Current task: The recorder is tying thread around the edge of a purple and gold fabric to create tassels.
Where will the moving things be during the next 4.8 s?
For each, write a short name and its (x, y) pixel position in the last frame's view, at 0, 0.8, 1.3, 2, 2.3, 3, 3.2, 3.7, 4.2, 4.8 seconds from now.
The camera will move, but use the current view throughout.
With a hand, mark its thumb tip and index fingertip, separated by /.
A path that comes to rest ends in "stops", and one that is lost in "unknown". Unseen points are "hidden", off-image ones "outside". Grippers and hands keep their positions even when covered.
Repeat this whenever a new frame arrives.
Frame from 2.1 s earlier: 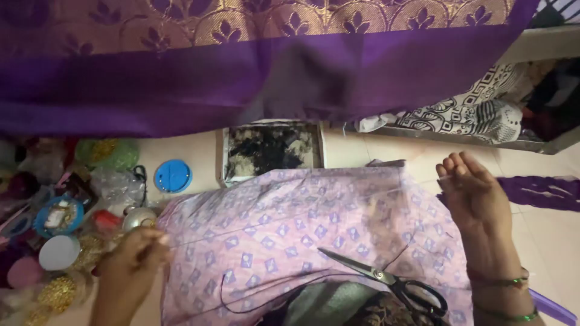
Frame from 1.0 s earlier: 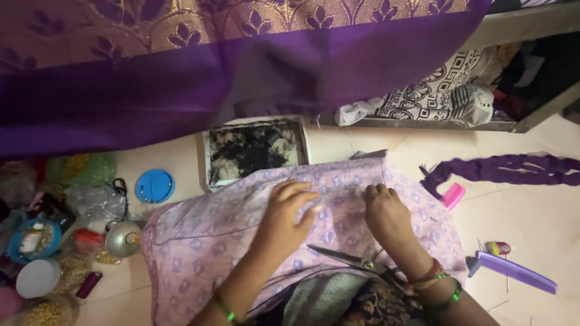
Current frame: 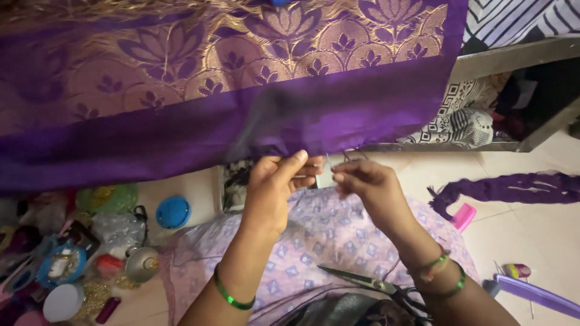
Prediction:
light blue thread with needle: (332, 165) (318, 171) (316, 176) (394, 194) (396, 199) (363, 192) (338, 179) (303, 161) (303, 166) (306, 167)
purple and gold fabric: (249, 86) (244, 85) (237, 89) (239, 90) (237, 90) (236, 88) (238, 84) (236, 84) (237, 85) (243, 81)
left hand: (299, 154)/(315, 161) (311, 168)/(315, 169) (308, 168)/(309, 160) (318, 164)/(322, 165) (315, 164)/(319, 166) (302, 164)/(308, 164) (306, 166)/(309, 166) (306, 170)/(307, 170) (298, 166)/(300, 159) (295, 165)/(299, 164)
right hand: (340, 179)/(337, 175) (322, 173)/(325, 161) (332, 170)/(330, 168) (460, 237)/(462, 234) (475, 248)/(475, 247) (427, 225)/(423, 219) (363, 191)/(360, 181) (317, 162)/(310, 161) (343, 154)/(340, 145) (321, 174)/(329, 155)

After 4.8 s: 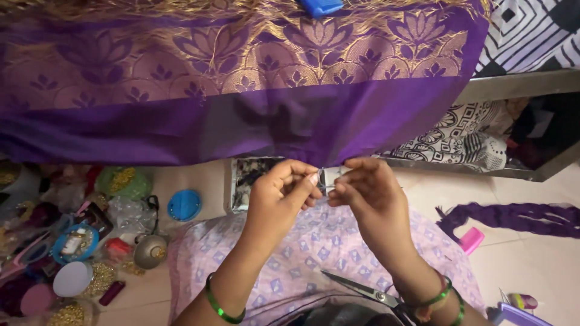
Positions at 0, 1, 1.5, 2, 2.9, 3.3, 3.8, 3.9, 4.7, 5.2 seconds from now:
light blue thread with needle: (324, 180) (378, 173) (434, 201) (420, 201) (326, 173) (326, 169) (316, 167) (314, 168) (330, 183) (335, 190)
purple and gold fabric: (272, 89) (265, 91) (264, 92) (260, 91) (258, 87) (260, 90) (261, 90) (263, 90) (263, 88) (259, 92)
left hand: (314, 177)/(318, 176) (316, 179)/(318, 176) (321, 177)/(318, 175) (307, 165)/(304, 169) (318, 179)/(322, 177) (323, 178)/(320, 173) (315, 175)/(308, 176) (315, 174)/(306, 174) (321, 188)/(320, 187) (324, 193)/(320, 193)
right hand: (339, 189)/(349, 169) (524, 190)/(523, 189) unknown

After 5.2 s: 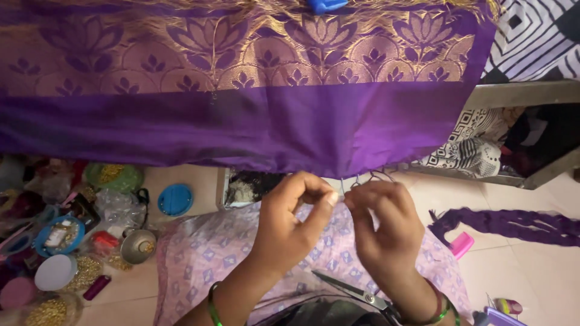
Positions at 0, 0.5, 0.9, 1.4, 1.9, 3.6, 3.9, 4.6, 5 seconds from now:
black-handled scissors: (370, 298) (370, 298) (370, 298) (370, 298) (370, 298) hidden (374, 223) (388, 285) (394, 306)
light blue thread with needle: (343, 190) (348, 186) (329, 178) (328, 174) (333, 179) (382, 256) (317, 169) (371, 241) (302, 264)
purple and gold fabric: (270, 87) (268, 85) (269, 86) (268, 85) (274, 84) (274, 135) stops
left hand: (331, 193)/(327, 193) (340, 199)/(346, 185) (328, 182)/(322, 179) (322, 180)/(317, 174) (327, 184)/(325, 181) (321, 170)/(320, 172) (310, 173)/(309, 175) (283, 202)/(279, 200) (210, 255)/(210, 251)
right hand: (354, 201)/(352, 197) (357, 195)/(362, 191) (337, 181)/(345, 162) (341, 177)/(340, 170) (338, 187)/(343, 178) unknown

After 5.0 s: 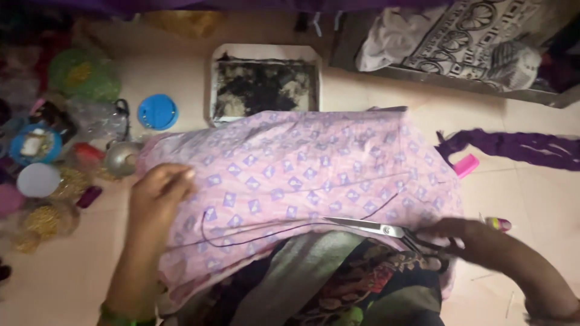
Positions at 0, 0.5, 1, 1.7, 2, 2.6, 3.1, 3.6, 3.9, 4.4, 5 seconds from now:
black-handled scissors: (388, 230) (366, 249) stops
light blue thread with needle: (290, 186) (275, 200) stops
dark purple thread with needle: (295, 227) (348, 219) (301, 214) (342, 130) (299, 123) (290, 112) (297, 100) (347, 103) (390, 134) (379, 156) (305, 109)
purple and gold fabric: (254, 5) (254, 5) (254, 5) (254, 5) outside outside outside outside outside outside outside
left hand: (191, 177)/(191, 173) (253, 178)/(253, 159) (312, 175)/(319, 180) (269, 22)/(267, 52) (295, 49)/(289, 59) (297, 61)/(307, 70) (280, 52)/(288, 74) (286, 61)/(289, 83) (295, 66)/(303, 71) (276, 47)/(275, 49) (285, 75)/(285, 85)
right hand: (436, 248)/(418, 228) (392, 186)/(387, 182) (562, 153)/(546, 147) (387, 106)/(390, 98) (325, 67)/(322, 64) (310, 70)/(314, 63) (296, 56)/(303, 45) (384, 152)/(385, 146) (468, 178)/(470, 179) (411, 151)/(410, 145) (301, 81)/(298, 76)

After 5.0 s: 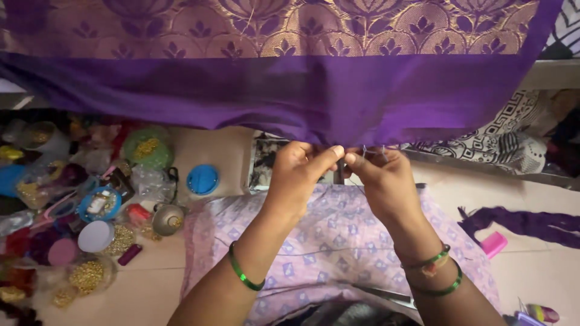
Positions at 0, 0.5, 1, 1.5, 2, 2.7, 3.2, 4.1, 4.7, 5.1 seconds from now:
dark purple thread with needle: (349, 177) (350, 177) (354, 189) (361, 189) (369, 199) (397, 135) (349, 212) (380, 227) (374, 229) (348, 206)
left hand: (335, 150)/(333, 157) (337, 152)/(339, 162) (336, 151)/(334, 155) (340, 150)/(349, 141) (336, 150)/(346, 150) (329, 152)/(340, 161) (330, 192)/(336, 190) (340, 162)/(347, 161) (336, 160)/(341, 163) (327, 157)/(333, 157)
right hand: (347, 155)/(345, 151) (348, 158)/(346, 151) (358, 161)/(355, 157) (371, 106)/(375, 101) outside (533, 100)/(530, 97) (363, 282)/(361, 277) (425, 309)/(427, 305) (423, 309)/(424, 307) (387, 229)/(377, 219)

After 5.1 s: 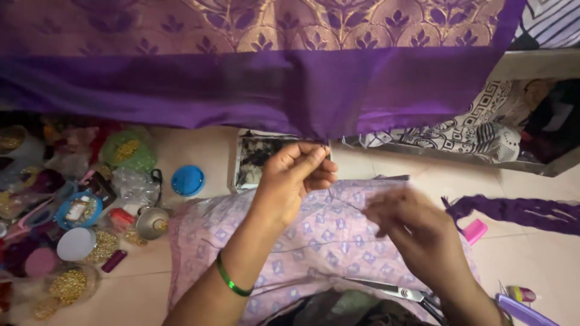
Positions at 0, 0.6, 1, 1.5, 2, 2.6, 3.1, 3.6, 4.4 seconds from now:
dark purple thread with needle: (340, 199) (319, 146) (323, 148) (320, 178) (325, 169) (386, 154) (408, 168) (411, 178) (336, 221)
purple and gold fabric: (276, 53) (260, 51) (270, 52) (283, 55) (284, 57) (273, 60) (271, 61) (273, 60) (277, 55)
left hand: (318, 151)/(324, 151) (314, 153)/(318, 147) (318, 154)/(318, 142) (316, 158)/(322, 150) (316, 159)/(321, 150) (315, 159)/(319, 152) (309, 151)/(308, 147) (303, 150)/(304, 151) (325, 163)/(326, 162)
right hand: (379, 220)/(369, 211) (330, 143)/(326, 133) (342, 146)/(341, 139) (330, 177)/(340, 154) (340, 171)/(342, 152) (515, 168)/(505, 169) unknown

